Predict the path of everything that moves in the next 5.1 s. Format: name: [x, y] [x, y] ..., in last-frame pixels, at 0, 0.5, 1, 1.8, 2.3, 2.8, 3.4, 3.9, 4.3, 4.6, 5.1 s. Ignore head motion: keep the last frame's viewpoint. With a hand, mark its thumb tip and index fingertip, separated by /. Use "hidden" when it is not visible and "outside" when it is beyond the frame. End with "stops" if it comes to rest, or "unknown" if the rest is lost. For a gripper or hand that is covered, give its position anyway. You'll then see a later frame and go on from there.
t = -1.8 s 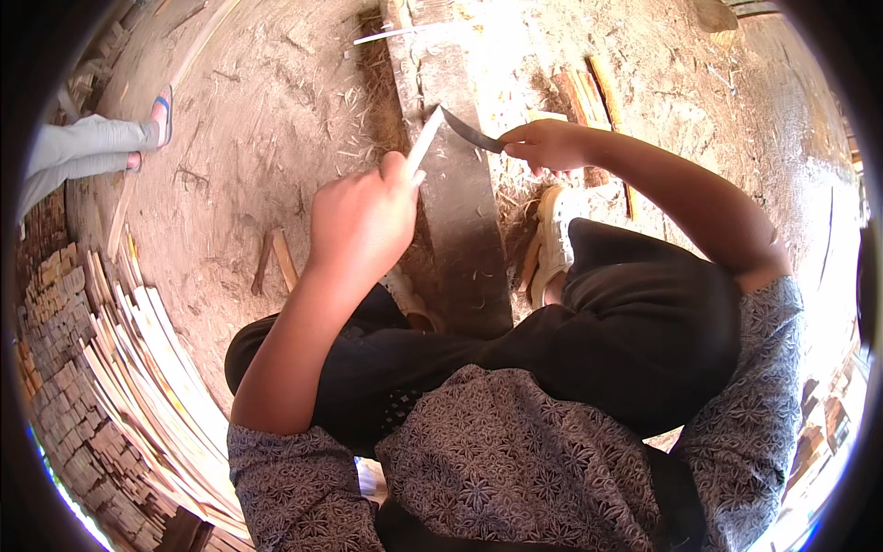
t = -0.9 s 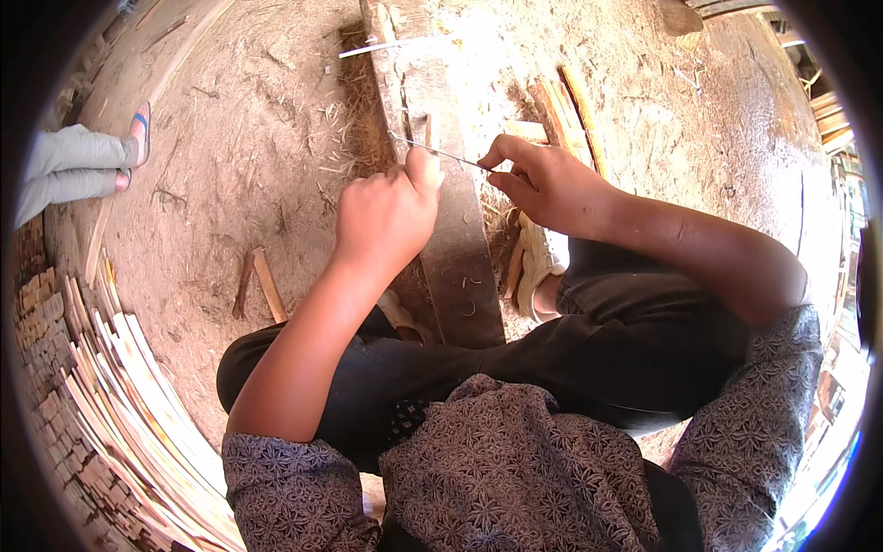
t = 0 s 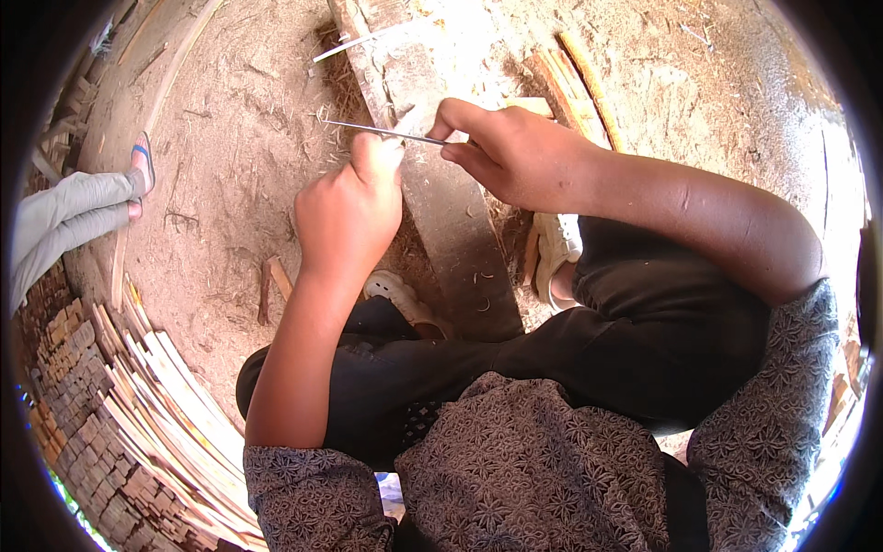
curved metal knife: [414, 138] [411, 121] [438, 134] [484, 108] [473, 109] [467, 117] [447, 154] [437, 146] [453, 148] [422, 146] [428, 136]
pale pointed wooden stick: [392, 141] [374, 133] [362, 115] [315, 113] [356, 178] [384, 190] [423, 178] [414, 187] [421, 181] stops
left hand: [394, 158]/[371, 159] [365, 151]/[350, 146] [392, 137]/[350, 132] [303, 100]/[336, 103] [371, 167]/[366, 161] [401, 198]/[393, 188] [453, 199]/[441, 204] [464, 220]/[438, 219] [479, 213]/[448, 221] [469, 219]/[443, 228] [469, 218]/[444, 225]
right hand: [452, 157]/[446, 137] [451, 133]/[448, 117] [462, 145]/[460, 131] [509, 121]/[494, 109] [509, 115]/[484, 107] [498, 120]/[479, 115] [493, 165]/[474, 153] [465, 147]/[470, 140] [481, 154]/[483, 145] [445, 148]/[449, 140] [449, 142]/[452, 131]

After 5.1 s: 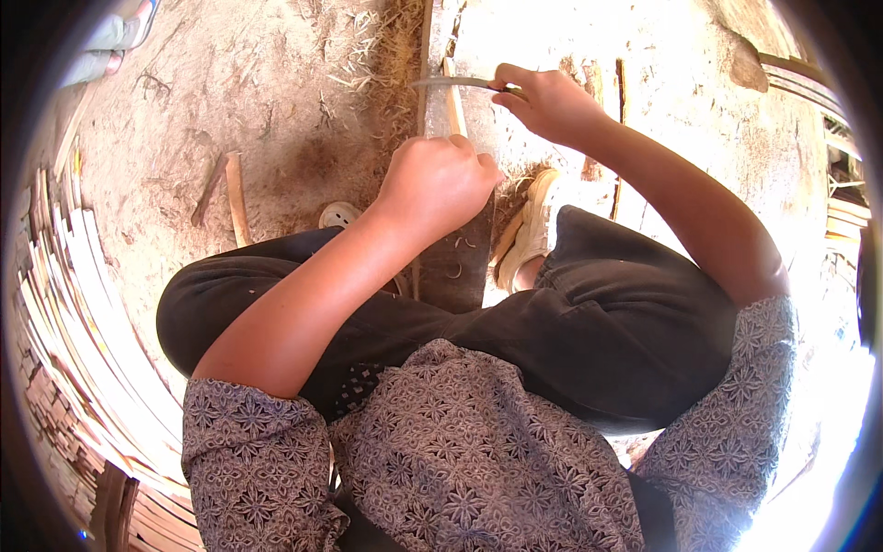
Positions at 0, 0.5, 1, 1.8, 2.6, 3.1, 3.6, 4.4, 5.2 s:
curved metal knife: [476, 83] [497, 106] [473, 69] [488, 77] [485, 89] [474, 66] [497, 86] [494, 100] [494, 96]
left hand: [491, 178]/[462, 175] [478, 157]/[464, 156] [480, 151]/[464, 155] [496, 143]/[472, 161] [484, 139]/[471, 158] [488, 126]/[472, 152] [476, 125]/[465, 150] stops
right hand: [496, 98]/[501, 89] [531, 128]/[535, 116] [495, 85]/[502, 80] [512, 93]/[518, 88] [512, 102]/[519, 98] [494, 78]/[497, 69] [524, 99]/[526, 90] [526, 116]/[525, 108] [520, 115]/[521, 104]

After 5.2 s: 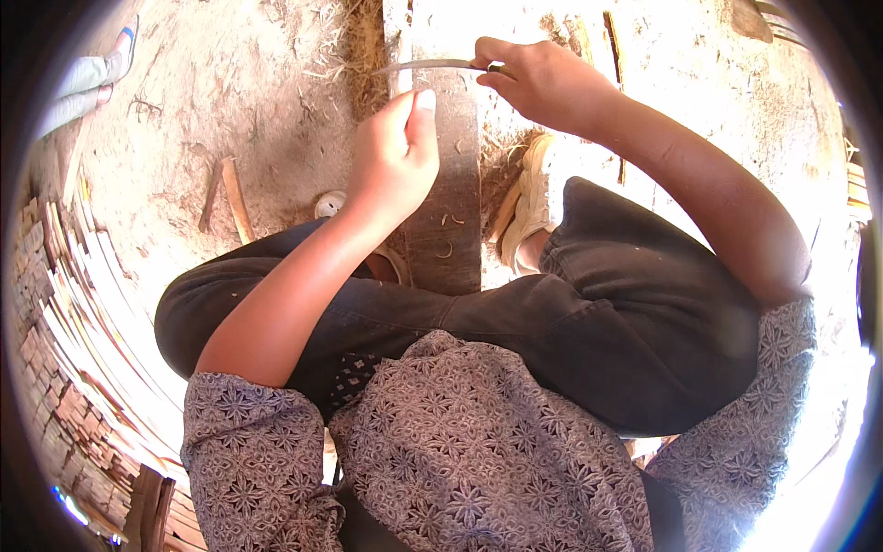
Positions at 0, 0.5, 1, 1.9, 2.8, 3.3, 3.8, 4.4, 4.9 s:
curved metal knife: [454, 63] [411, 50] [416, 58] [423, 30] [446, 47] [443, 27] [462, 71] [432, 65] [415, 57]
pale pointed wooden stick: [404, 83] [397, 72] [404, 82] [411, 74] [392, 65] [401, 60] [407, 89] [398, 87] [401, 93]
left hand: [433, 99]/[428, 121] [421, 87]/[419, 112] [432, 100]/[431, 121] [440, 99]/[432, 125] [399, 76]/[410, 102] [420, 81]/[429, 99] [424, 105]/[427, 132] [414, 109]/[416, 128] [415, 113]/[420, 134]
right hand: [485, 78]/[487, 67] [439, 57]/[442, 50] [454, 74]/[441, 63] [442, 40]/[442, 31] [479, 56]/[479, 50] [465, 33]/[465, 28] [502, 92]/[499, 78] [470, 78]/[468, 69] [449, 68]/[451, 59]

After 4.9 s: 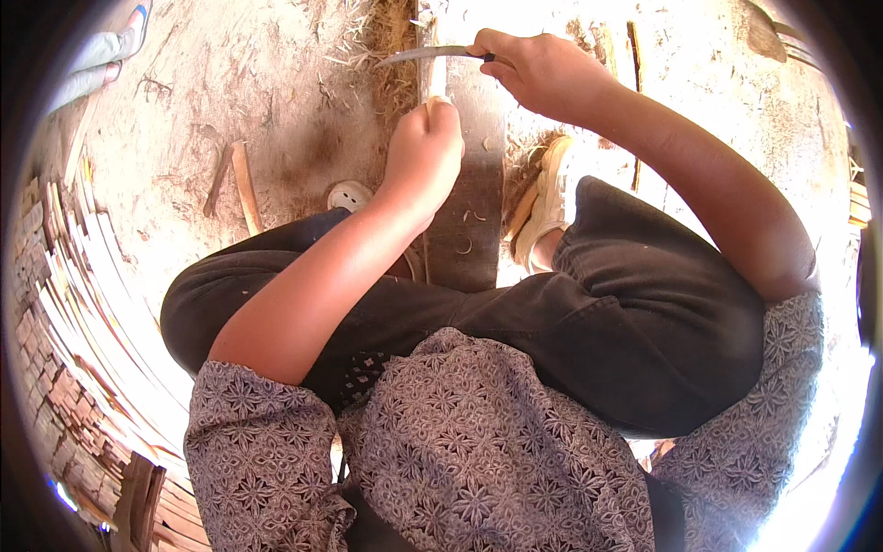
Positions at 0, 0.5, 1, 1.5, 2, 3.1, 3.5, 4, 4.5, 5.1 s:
curved metal knife: [450, 51] [482, 45] [487, 62] [434, 30] [493, 44] [479, 58] [495, 54] [482, 52] [441, 22] [477, 46]
left hand: [449, 107]/[453, 129] [447, 103]/[447, 123] [449, 98]/[452, 115] [455, 105]/[454, 123] [457, 104]/[454, 121] [454, 110]/[447, 128] [462, 104]/[454, 121] [456, 110]/[448, 122] [471, 105]/[464, 120] [470, 100]/[458, 117]
right hand: [484, 66]/[485, 56] [512, 62]/[508, 50] [525, 74]/[523, 66] [471, 43]/[471, 35] [517, 57]/[516, 45] [511, 79]/[507, 67] [525, 73]/[521, 60] [511, 68]/[509, 57] [471, 38]/[478, 30] [506, 65]/[502, 52]

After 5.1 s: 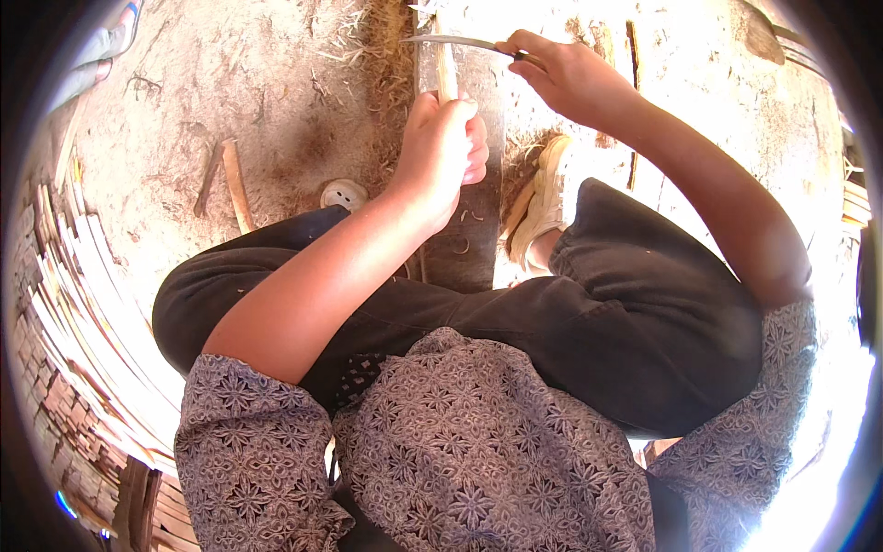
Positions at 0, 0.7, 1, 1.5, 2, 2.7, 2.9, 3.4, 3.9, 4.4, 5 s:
curved metal knife: [477, 43] [481, 33] [480, 26] [462, 12] [492, 55] [487, 43] [463, 10] [484, 48] [482, 57] [467, 11] [475, 30]
pale pointed wooden stick: [447, 83] [451, 73] [444, 65] [448, 63] [438, 72] [446, 67] [454, 54] [444, 65] [439, 67] [445, 59] [441, 65]
left hand: [472, 98]/[459, 117] [476, 84]/[466, 105] [468, 77]/[460, 105] [475, 75]/[467, 99] [458, 78]/[462, 100] [450, 78]/[467, 97] [450, 72]/[466, 94] [448, 76]/[464, 99] [443, 73]/[456, 101] [452, 69]/[465, 100] [441, 76]/[457, 104]
right hand: [507, 63]/[503, 49] [508, 49]/[505, 36] [511, 43]/[509, 36] [490, 30]/[488, 23] [523, 73]/[515, 61] [519, 65]/[515, 53] [481, 27]/[481, 18] [521, 70]/[514, 61] [528, 78]/[522, 67] [500, 24]/[500, 18] [507, 47]/[505, 34]

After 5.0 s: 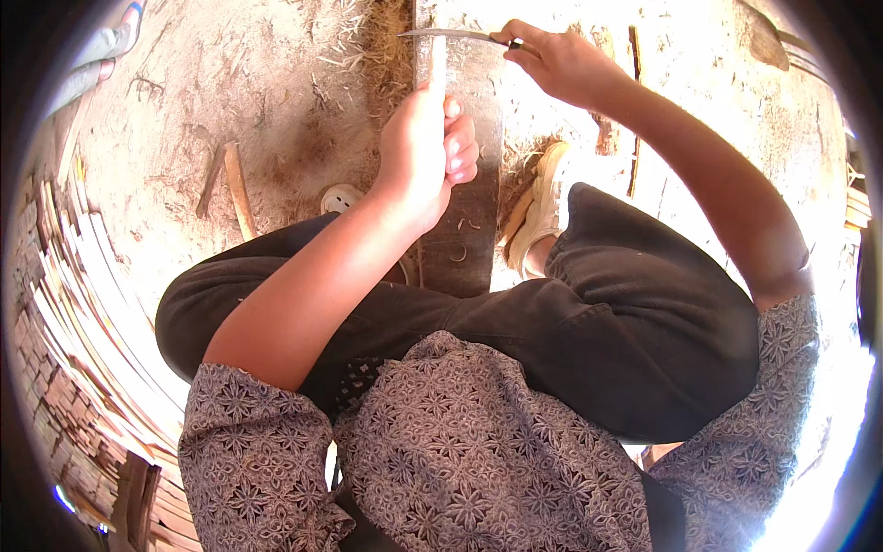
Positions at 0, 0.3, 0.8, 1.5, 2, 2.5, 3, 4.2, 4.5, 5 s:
curved metal knife: [475, 36] [476, 43] [476, 38] [481, 52] [449, 18] [480, 40] [500, 61] [459, 17] [493, 59] [470, 27]
left hand: [438, 85]/[453, 115] [439, 90]/[455, 113] [444, 94]/[459, 116] [440, 87]/[451, 92] [457, 91]/[471, 93] [458, 91]/[473, 90] [462, 92]/[476, 98] [463, 98]/[465, 105] [458, 103]/[453, 123] [457, 110]/[450, 122]
right hand: [507, 54]/[505, 40] [510, 62]/[507, 48] [504, 57]/[503, 41] [525, 66]/[510, 54] [483, 32]/[478, 24] [515, 58]/[507, 44] [536, 78]/[528, 63] [491, 32]/[489, 23] [531, 75]/[523, 58] [504, 48]/[501, 33]

